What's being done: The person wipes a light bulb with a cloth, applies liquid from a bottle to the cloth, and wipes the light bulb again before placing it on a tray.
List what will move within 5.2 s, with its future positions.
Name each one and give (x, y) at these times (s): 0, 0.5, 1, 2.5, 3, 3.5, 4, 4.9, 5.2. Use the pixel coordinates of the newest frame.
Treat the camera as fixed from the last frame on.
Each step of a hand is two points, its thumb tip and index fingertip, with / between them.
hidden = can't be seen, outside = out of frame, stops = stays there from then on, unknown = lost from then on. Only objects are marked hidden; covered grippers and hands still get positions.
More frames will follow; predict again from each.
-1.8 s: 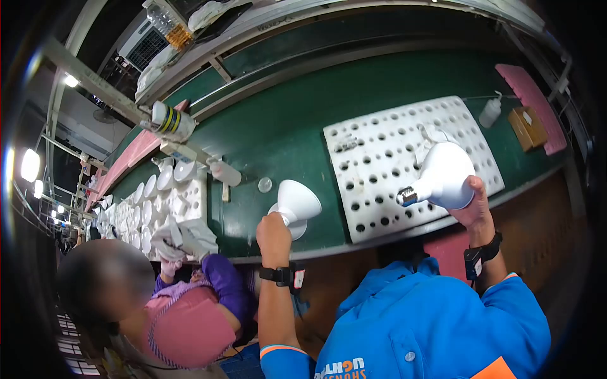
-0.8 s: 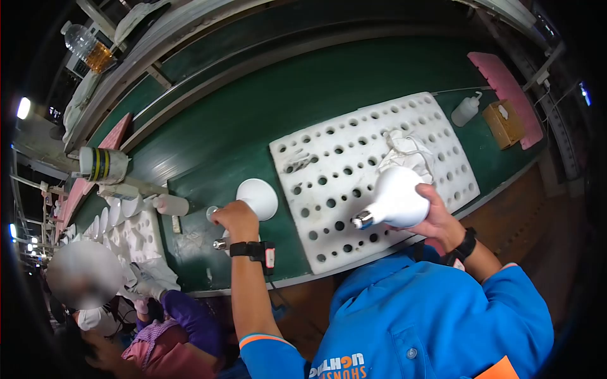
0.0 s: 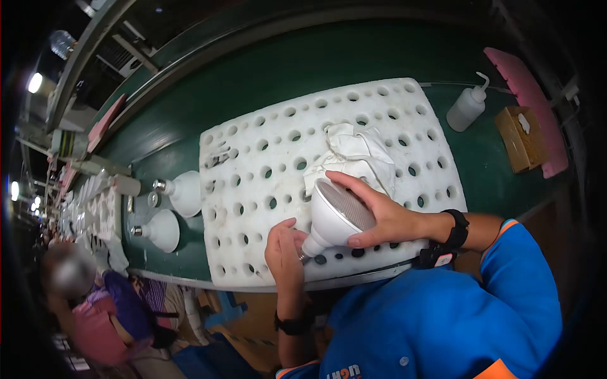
white reflector light bulb: (333, 217) (294, 249) (271, 229) (261, 227) (270, 234) (277, 229) (279, 234) (310, 189) (310, 185)
white wiping cloth: (356, 157) (356, 157) (356, 157) (356, 157) (356, 157) (356, 157) (356, 157) (381, 173) (384, 165)
left hand: (283, 227)/(294, 221) (257, 262)/(276, 266) (233, 243)/(247, 248) (219, 257)/(232, 251) (232, 261)/(240, 253) (242, 268)/(240, 255) (231, 259)/(243, 256) (271, 173)/(252, 172) (263, 179)/(256, 181)
right hand: (349, 247)/(331, 176) (520, 256)/(493, 220) (490, 208)/(409, 137) (301, 235)/(241, 193) (288, 225)/(252, 202) (290, 216)/(250, 189) (290, 220)/(261, 205) (415, 191)/(398, 166) (422, 185)/(407, 146)

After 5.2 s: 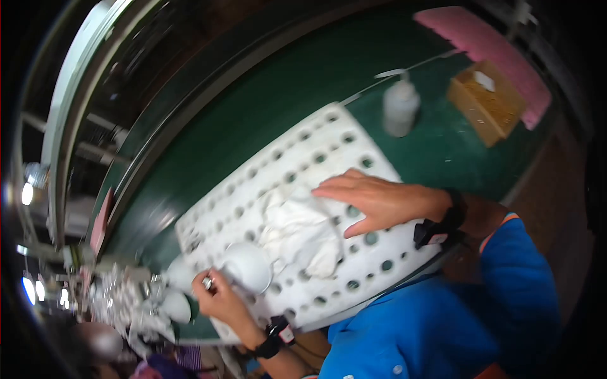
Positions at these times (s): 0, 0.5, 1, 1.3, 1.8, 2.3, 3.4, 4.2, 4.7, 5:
white reflector light bulb: (242, 268) (225, 275) stops
white wiping cloth: (299, 232) (288, 241) (263, 254) (249, 262) (305, 230) (276, 225) (274, 219) stops
small white sponge pad: (485, 81) (485, 81) (485, 81) (485, 81) (485, 81) (485, 81) (485, 70) (322, 208) (296, 215) (296, 216)
translucent squeeze bottle with bent nozzle: (401, 107) (401, 107) (401, 107) (401, 107) (401, 107) (401, 107) (401, 107) (400, 109) (371, 165) (375, 159)
left hand: (209, 271)/(206, 272) (300, 273)/(285, 257) (252, 277)/(249, 269) (245, 286)/(237, 270) (337, 245)/(326, 233) (257, 249)/(241, 244) (312, 248)/(289, 244) (318, 223)/(317, 220) (293, 232)/(291, 227) (292, 234)/(290, 229)
right hand: (351, 234)/(319, 203) (330, 277)/(308, 271) (348, 222)/(334, 212) (348, 234)/(331, 221) (404, 190)/(389, 175) (443, 149)/(438, 136) (490, 73)/(487, 70) (407, 126)/(410, 87) (378, 183)/(360, 147) (380, 176)/(365, 141)

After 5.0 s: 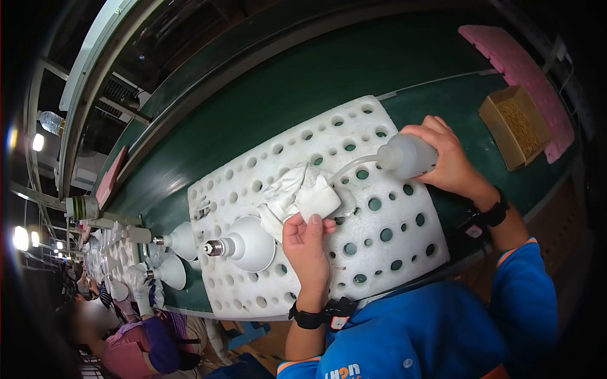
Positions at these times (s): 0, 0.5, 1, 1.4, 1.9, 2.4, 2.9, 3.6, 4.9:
white reflector light bulb: (245, 244) (245, 244) (245, 244) (245, 244) (245, 244) (245, 244) (245, 245) (241, 231) (245, 233)
small white sponge pad: (318, 199) (321, 202) (330, 203) (293, 254) (257, 258) (236, 185) (250, 187) (246, 182) (243, 216)
translucent squeeze bottle with bent nozzle: (408, 156) (406, 159) (434, 121) stops
left hand: (313, 217)/(311, 212) (318, 217)/(313, 212) (321, 227)/(317, 217) (285, 274)/(283, 261) (249, 276)/(257, 265) (203, 275)/(201, 268) (219, 254)/(211, 244) (235, 271)/(223, 268) (244, 278)/(230, 277)
right hand: (409, 174)/(402, 136) (413, 175)/(406, 138) (425, 121)/(438, 91) (334, 237)/(303, 226) (271, 279)/(251, 261) (236, 196)/(232, 177) (251, 191)/(250, 178) (251, 198)/(243, 179) (253, 225)/(237, 222)

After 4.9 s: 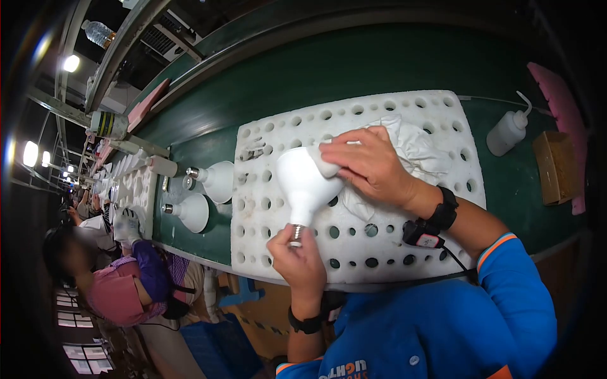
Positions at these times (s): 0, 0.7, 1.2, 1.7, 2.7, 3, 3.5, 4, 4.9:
white reflector light bulb: (306, 185) (324, 189) (317, 187) (314, 191) (313, 192) (318, 189) (318, 199) (316, 197) (321, 194)
small white sponge pad: (324, 161) (324, 164) (321, 175) (318, 186) (320, 184) (322, 180) (324, 175) (315, 175) (327, 176)
left hand: (304, 230)/(287, 227) (323, 237)/(311, 234) (322, 239)/(306, 238) (318, 242)/(302, 237) (313, 245)/(299, 241) (326, 244)/(317, 239) (292, 241)/(287, 242) (327, 247)/(311, 246) (321, 237)/(302, 238)
right hand: (341, 172)/(328, 162) (344, 172)/(334, 169) (331, 234)/(316, 231) (337, 194)/(329, 191) (341, 193)/(331, 187) (335, 212)/(324, 210) (346, 181)/(330, 173) (338, 192)/(328, 188) (351, 184)/(335, 176)

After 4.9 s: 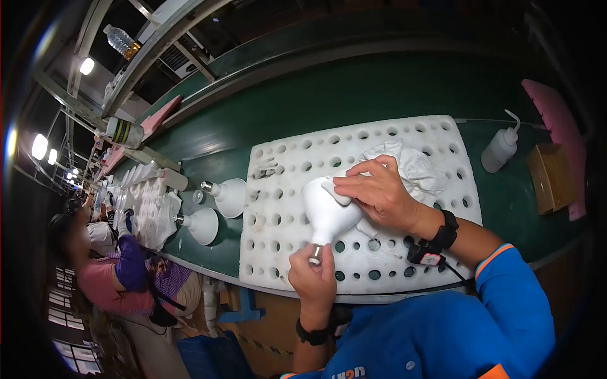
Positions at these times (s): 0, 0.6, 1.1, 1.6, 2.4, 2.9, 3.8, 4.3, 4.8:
white reflector light bulb: (329, 209) (337, 211) (316, 211) (325, 209) (322, 212) (327, 215) (324, 208) (328, 206) (334, 205)
small white sponge pad: (336, 190) (343, 182) (336, 191) (323, 223) (321, 229) (338, 184) (434, 150) (469, 137) (474, 154)
left hand: (329, 246)/(312, 246) (337, 254)/(322, 251) (318, 254)/(301, 251) (337, 255)/(321, 251) (328, 258)/(309, 256) (332, 259)/(317, 255) (327, 256)/(312, 248) (306, 237)/(296, 233) (321, 235)/(302, 236)
right hand: (357, 198)/(343, 190) (357, 182)/(346, 177) (351, 201)/(337, 193) (341, 236)/(327, 239) (341, 247)/(327, 248) (348, 181)/(332, 180) (348, 222)/(334, 217) (480, 144)/(474, 134) (506, 161)/(501, 136)

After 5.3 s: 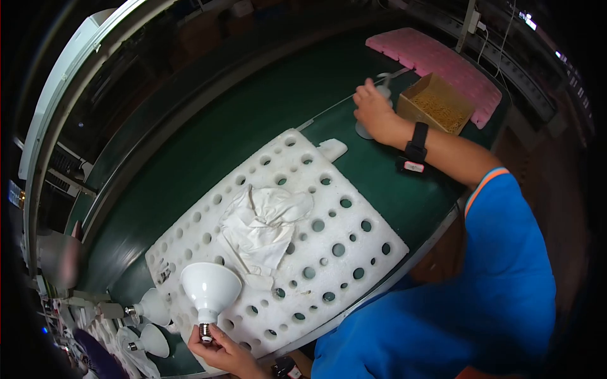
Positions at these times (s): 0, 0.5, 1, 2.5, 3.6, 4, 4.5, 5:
white reflector light bulb: (210, 291) (203, 300) (205, 299) (218, 313) (214, 306) (215, 297) (205, 311) (196, 314)
white wiping cloth: (263, 227) (263, 227) (263, 227) (209, 303) (204, 271) (222, 328) (172, 257) (245, 289)
translucent squeeze bottle with bent nozzle: (374, 110) (349, 121) (349, 109) (333, 132) stops
left hand: (209, 326)/(202, 330) (208, 339)/(198, 338) (208, 339)/(198, 338) (241, 335)/(226, 337) (234, 342)/(217, 344) (238, 341)/(225, 342) (207, 352)/(208, 350) (189, 350)/(203, 355)
right hand: (374, 115)/(366, 111) (332, 132)/(317, 125) (324, 134)/(316, 127) (229, 321)/(218, 329) (209, 272)/(194, 271) (242, 333)/(229, 338) (186, 257)/(155, 248) (263, 294)/(250, 302)

